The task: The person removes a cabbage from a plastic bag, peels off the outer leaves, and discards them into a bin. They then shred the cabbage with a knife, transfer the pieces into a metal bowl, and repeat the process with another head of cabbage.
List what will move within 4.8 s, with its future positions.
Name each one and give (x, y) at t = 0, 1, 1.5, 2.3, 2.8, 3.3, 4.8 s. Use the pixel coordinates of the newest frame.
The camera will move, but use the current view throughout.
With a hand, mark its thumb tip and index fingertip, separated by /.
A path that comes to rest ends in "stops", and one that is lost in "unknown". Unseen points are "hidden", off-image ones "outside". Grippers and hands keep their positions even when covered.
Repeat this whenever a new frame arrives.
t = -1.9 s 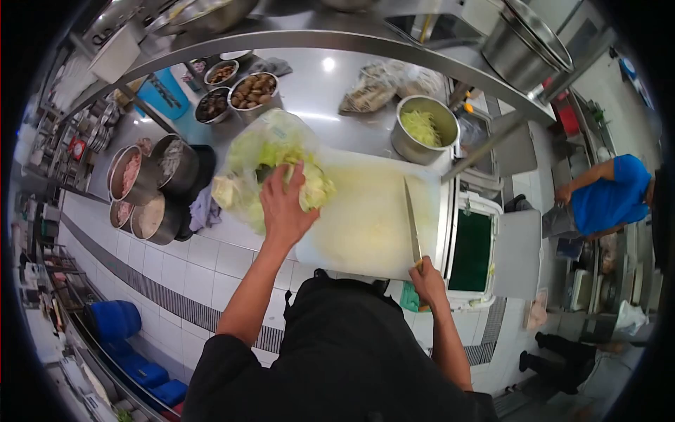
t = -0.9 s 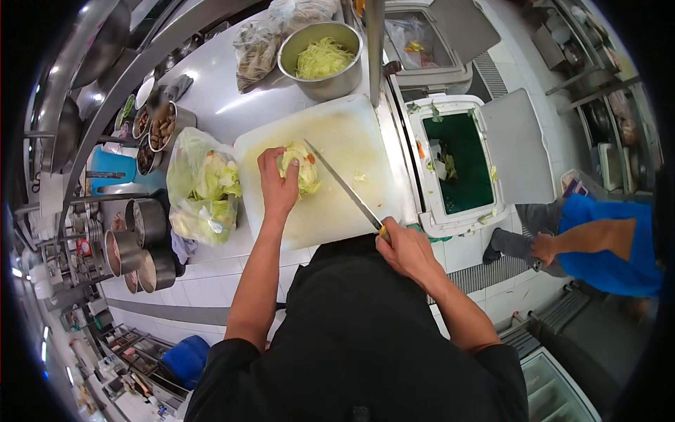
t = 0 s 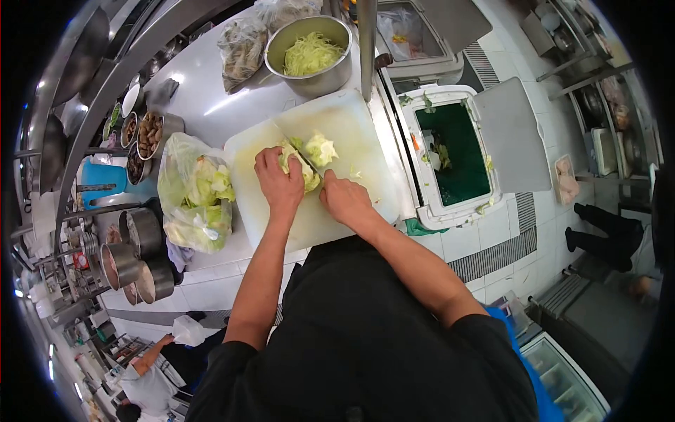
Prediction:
yellow-handled knife: (303, 156) (367, 178) (381, 177) (430, 175) (417, 174) (465, 177) (331, 152)
head of cabbage: (298, 171) (297, 184) (301, 192) (301, 192) (301, 192) (302, 195) (298, 202)
outer cabbage leaf: hidden hidden (282, 162) (277, 162) (291, 228) (447, 178) hidden
left hand: (292, 156)/(281, 148) (316, 214)/(315, 201) (275, 162)/(278, 158) (279, 173)/(282, 162) (275, 226)/(284, 208) (297, 195)/(292, 163) (301, 208)/(283, 179)
right hand: (327, 188)/(333, 184) (385, 221)/(396, 215) (397, 222)/(406, 216) (432, 217)/(437, 213) (423, 214)/(429, 208) (462, 220)/(463, 219) (364, 189)/(369, 169)

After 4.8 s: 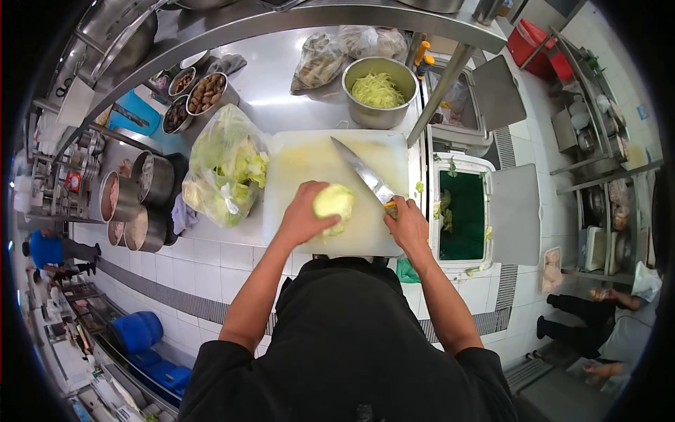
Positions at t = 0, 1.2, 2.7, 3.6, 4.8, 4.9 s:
yellow-handled knife: (369, 177) (341, 180) (385, 232) (372, 220) (362, 214) (350, 202)
head of cabbage: (332, 207) (311, 222) (346, 216) stops
left hand: (334, 213)/(325, 183) (346, 206)/(343, 204) (342, 203)/(348, 197) (341, 203)/(344, 196) stops
right hand: (386, 217)/(395, 203) (317, 220)/(317, 210) (414, 275)/(423, 268) (400, 258)/(409, 252) (393, 256)/(401, 249) (374, 239)/(381, 233)

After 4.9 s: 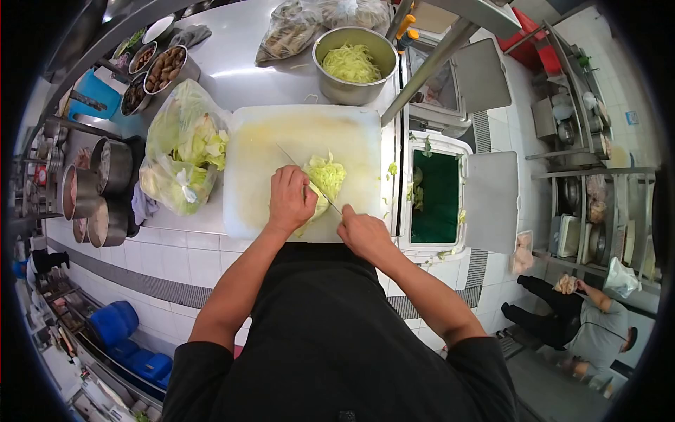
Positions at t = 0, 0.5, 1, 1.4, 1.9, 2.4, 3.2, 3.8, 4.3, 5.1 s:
yellow-handled knife: (316, 187) (329, 201) (310, 180) (309, 182) (321, 197) (329, 206) (313, 186) (320, 199) (324, 204) (304, 181)
right hand: (342, 228)/(350, 221) (365, 247)/(375, 239) (339, 219)/(348, 210) (339, 224)/(347, 217) (350, 239)/(359, 233) (363, 254)/(372, 245) (340, 225)/(348, 218) (350, 244)/(359, 237) (361, 253)/(371, 246) (330, 224)/(335, 210)

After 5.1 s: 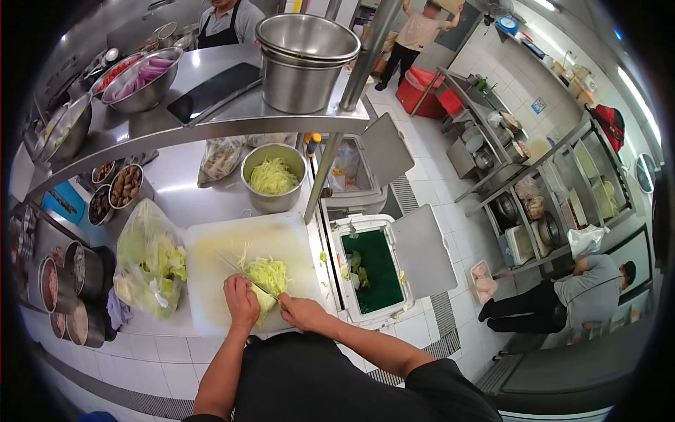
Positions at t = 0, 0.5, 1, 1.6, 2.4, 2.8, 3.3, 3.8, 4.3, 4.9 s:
yellow-handled knife: (253, 281) (264, 288) (271, 294) (260, 290) (254, 285) (265, 296) (254, 287) (249, 285) (251, 286) (256, 292)
right hand: (282, 311)/(283, 299) (282, 310)/(285, 301) (307, 325)/(313, 315) (292, 316)/(296, 309) (282, 313)/(288, 307) (303, 325)/(309, 316) (287, 313)/(291, 304) (280, 312)/(284, 305) (280, 316)/(286, 309) (288, 321)/(293, 314)

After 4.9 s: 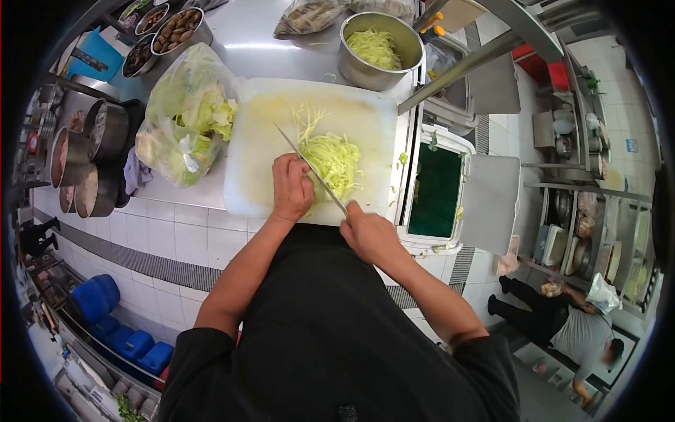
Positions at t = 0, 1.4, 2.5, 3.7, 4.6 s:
yellow-handled knife: (316, 175) (326, 151) (341, 188) (313, 153) (335, 188)
left hand: (303, 175)/(306, 166) (324, 173)/(325, 158) (315, 171)/(318, 166) stops
right hand: (344, 222)/(353, 216) (349, 195)/(357, 189) (364, 234)/(374, 229) (338, 203)/(346, 198) (359, 238)/(369, 230)

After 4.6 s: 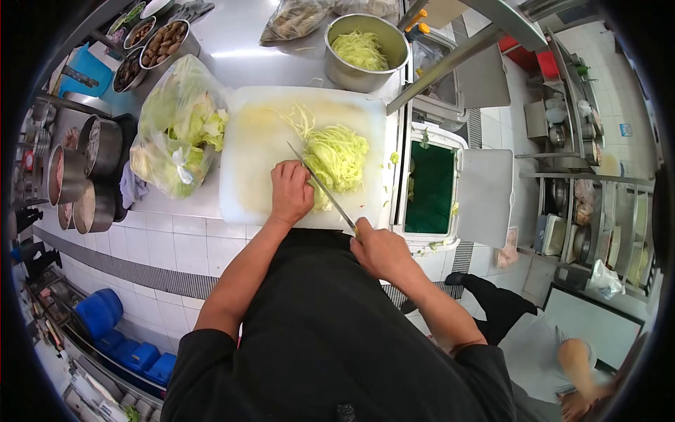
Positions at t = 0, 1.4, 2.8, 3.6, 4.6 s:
yellow-handled knife: (327, 192) (304, 165) (315, 188) (311, 170) (297, 168)
right hand: (354, 240)/(363, 231) (328, 207)/(337, 202) (340, 235)/(350, 229) (338, 220)/(349, 214) (318, 212)/(327, 205)

